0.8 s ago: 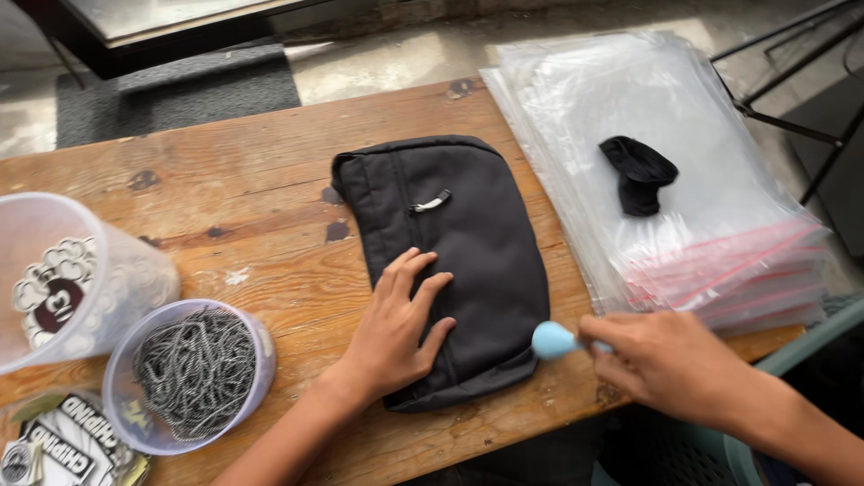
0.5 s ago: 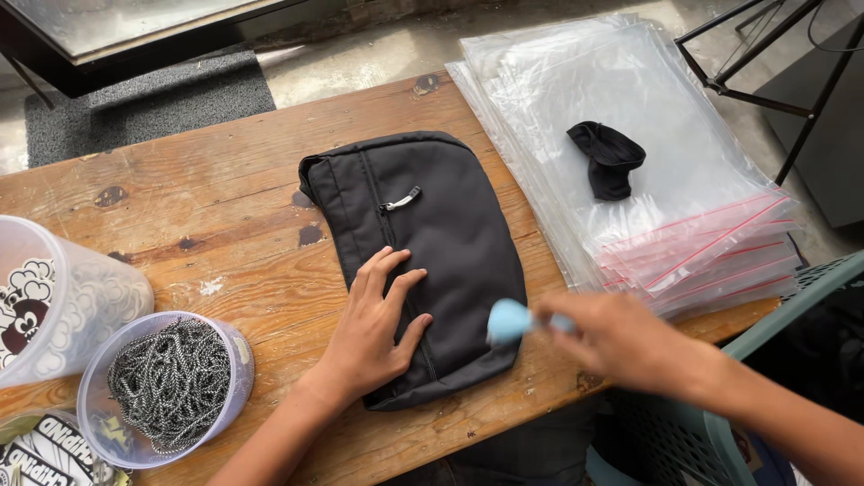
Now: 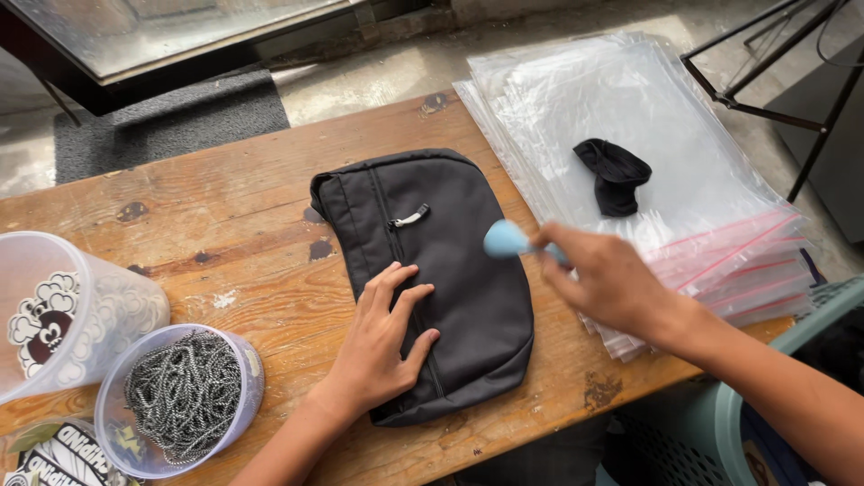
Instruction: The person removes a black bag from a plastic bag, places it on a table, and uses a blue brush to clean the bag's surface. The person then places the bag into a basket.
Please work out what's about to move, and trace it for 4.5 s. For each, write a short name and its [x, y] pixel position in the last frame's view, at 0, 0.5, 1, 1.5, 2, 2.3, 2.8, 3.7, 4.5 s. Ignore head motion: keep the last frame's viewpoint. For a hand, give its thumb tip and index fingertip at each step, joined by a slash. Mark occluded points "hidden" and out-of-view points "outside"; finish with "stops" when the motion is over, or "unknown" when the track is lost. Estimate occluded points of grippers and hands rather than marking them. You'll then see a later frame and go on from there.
light blue brush: [524, 243] [451, 194] [389, 147] [437, 372] [414, 165] [434, 318] [367, 163] [391, 375] [306, 307]
left hand: [435, 332]/[431, 291] [432, 331]/[427, 289] [422, 323]/[416, 291] [378, 293]/[375, 265] [379, 297]/[377, 269] [380, 297]/[375, 269] [381, 294]/[376, 265] [379, 294]/[375, 255] [283, 299]/[297, 282]
right hand: [540, 262]/[539, 253] [473, 205]/[470, 196] [419, 154]/[421, 143] [481, 357]/[469, 360] [447, 176]/[444, 164] [480, 310]/[468, 305] [402, 169]/[398, 156] [445, 374]/[435, 366] [359, 311]/[375, 286]

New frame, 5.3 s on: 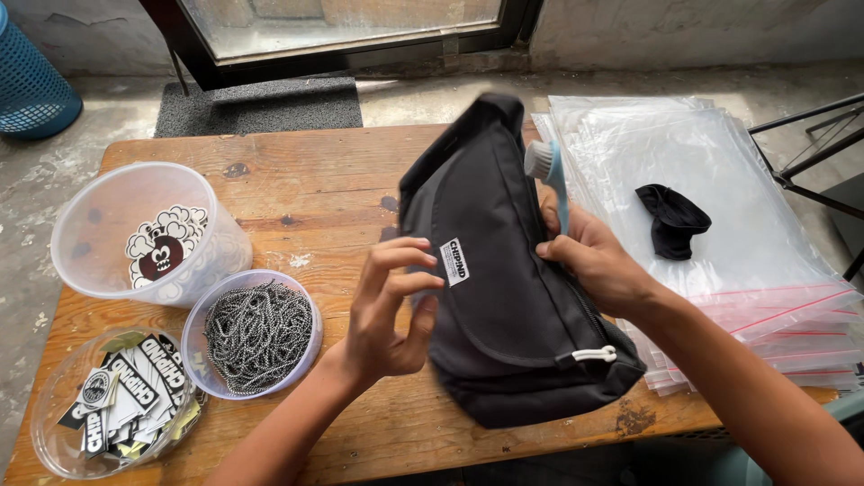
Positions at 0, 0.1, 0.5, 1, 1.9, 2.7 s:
black zippered bag: [506, 270] [489, 289] [464, 298] [471, 300] stops
light blue brush: [553, 182] [548, 194] [536, 241] [624, 136] [524, 201] hidden
left hand: [431, 295]/[442, 281] [447, 299]/[460, 285] [469, 320]/[481, 294] [483, 317]/[493, 293] [196, 352]/[210, 348] [59, 292]/[67, 290]
right hand: [533, 243]/[548, 228] [528, 256]/[538, 240] [548, 264]/[550, 267] [620, 189]/[618, 165] [293, 314]/[283, 304] [139, 191]/[108, 171]

